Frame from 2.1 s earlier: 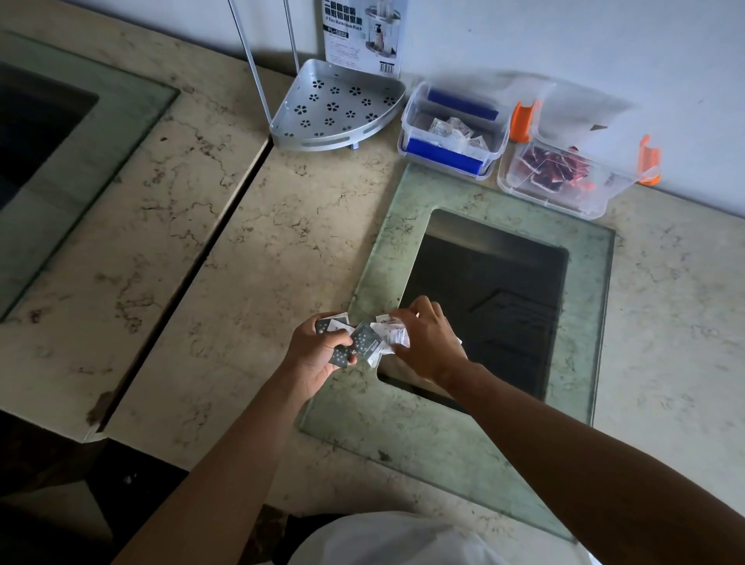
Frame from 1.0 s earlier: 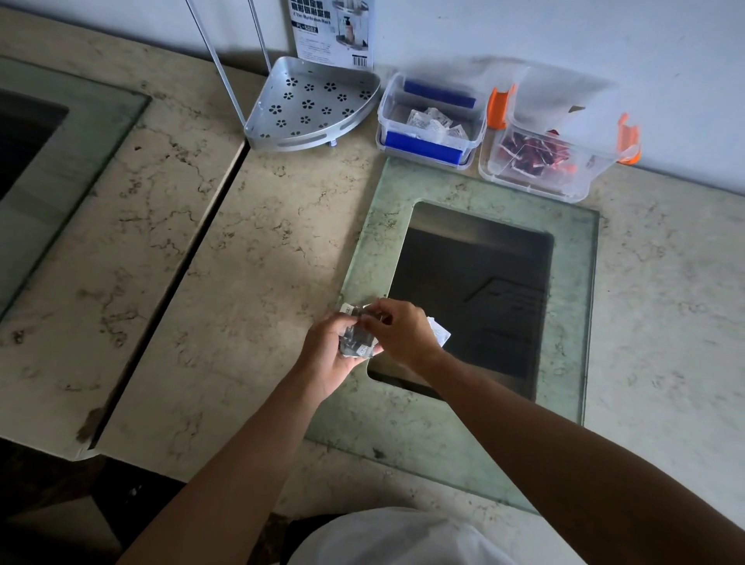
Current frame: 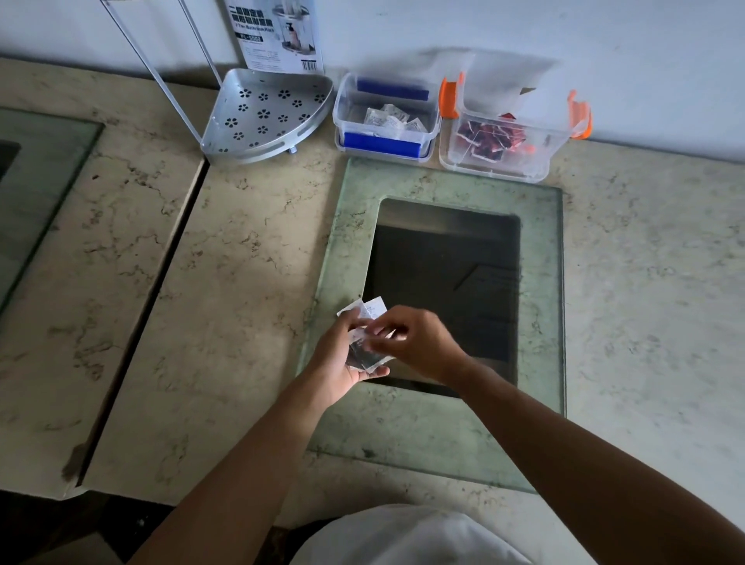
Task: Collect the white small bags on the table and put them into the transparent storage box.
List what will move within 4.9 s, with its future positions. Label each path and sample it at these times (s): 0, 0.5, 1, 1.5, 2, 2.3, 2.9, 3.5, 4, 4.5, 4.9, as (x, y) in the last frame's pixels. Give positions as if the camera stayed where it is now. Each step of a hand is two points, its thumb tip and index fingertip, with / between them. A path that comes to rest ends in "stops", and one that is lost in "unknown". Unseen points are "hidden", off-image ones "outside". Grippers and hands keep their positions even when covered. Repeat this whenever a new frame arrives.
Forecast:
bunch of small white packets: (365, 348) (355, 348) (342, 335) (319, 339) (336, 329) (330, 328) (332, 327) (333, 328) (339, 317) (352, 258) (371, 187)
left hand: (371, 318)/(380, 325) (358, 331)/(362, 322) (352, 320)/(346, 311) (310, 325)/(313, 318) (341, 311)/(336, 308) (336, 318)/(324, 311) (342, 316)/(327, 311) (342, 317)/(327, 311) (335, 279)/(344, 296) (362, 248)/(360, 243) (380, 170)/(373, 180)
right hand: (369, 337)/(374, 336) (411, 335)/(421, 320) (377, 331)/(360, 323) (358, 323)/(363, 317) (369, 317)/(358, 314) (370, 326)/(385, 311) (372, 334)/(374, 305) (373, 344)/(373, 320) (343, 308)/(342, 297) (372, 246)/(377, 231) (380, 185)/(376, 191)

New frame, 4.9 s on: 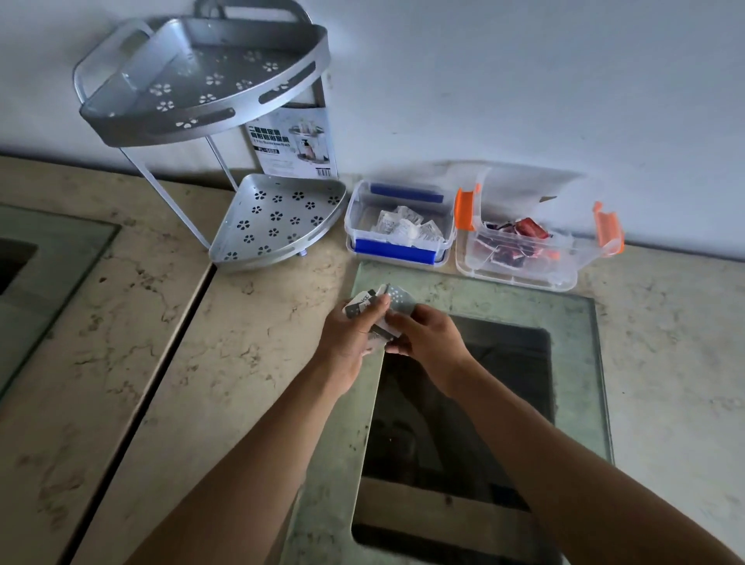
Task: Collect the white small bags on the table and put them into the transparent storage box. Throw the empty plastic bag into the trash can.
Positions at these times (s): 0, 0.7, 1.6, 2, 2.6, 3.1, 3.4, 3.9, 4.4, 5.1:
bunch of small white packets: (381, 312) (409, 210) (407, 223) (407, 223) (407, 223) hidden hidden hidden hidden hidden
left hand: (391, 300)/(383, 301) (406, 207)/(400, 199) (414, 304)/(413, 278) (503, 447)/(497, 413) outside outside outside outside outside outside
right hand: (391, 313)/(386, 317) (418, 214)/(409, 221) (464, 316)/(464, 294) (569, 451)/(562, 421) outside outside outside outside outside outside

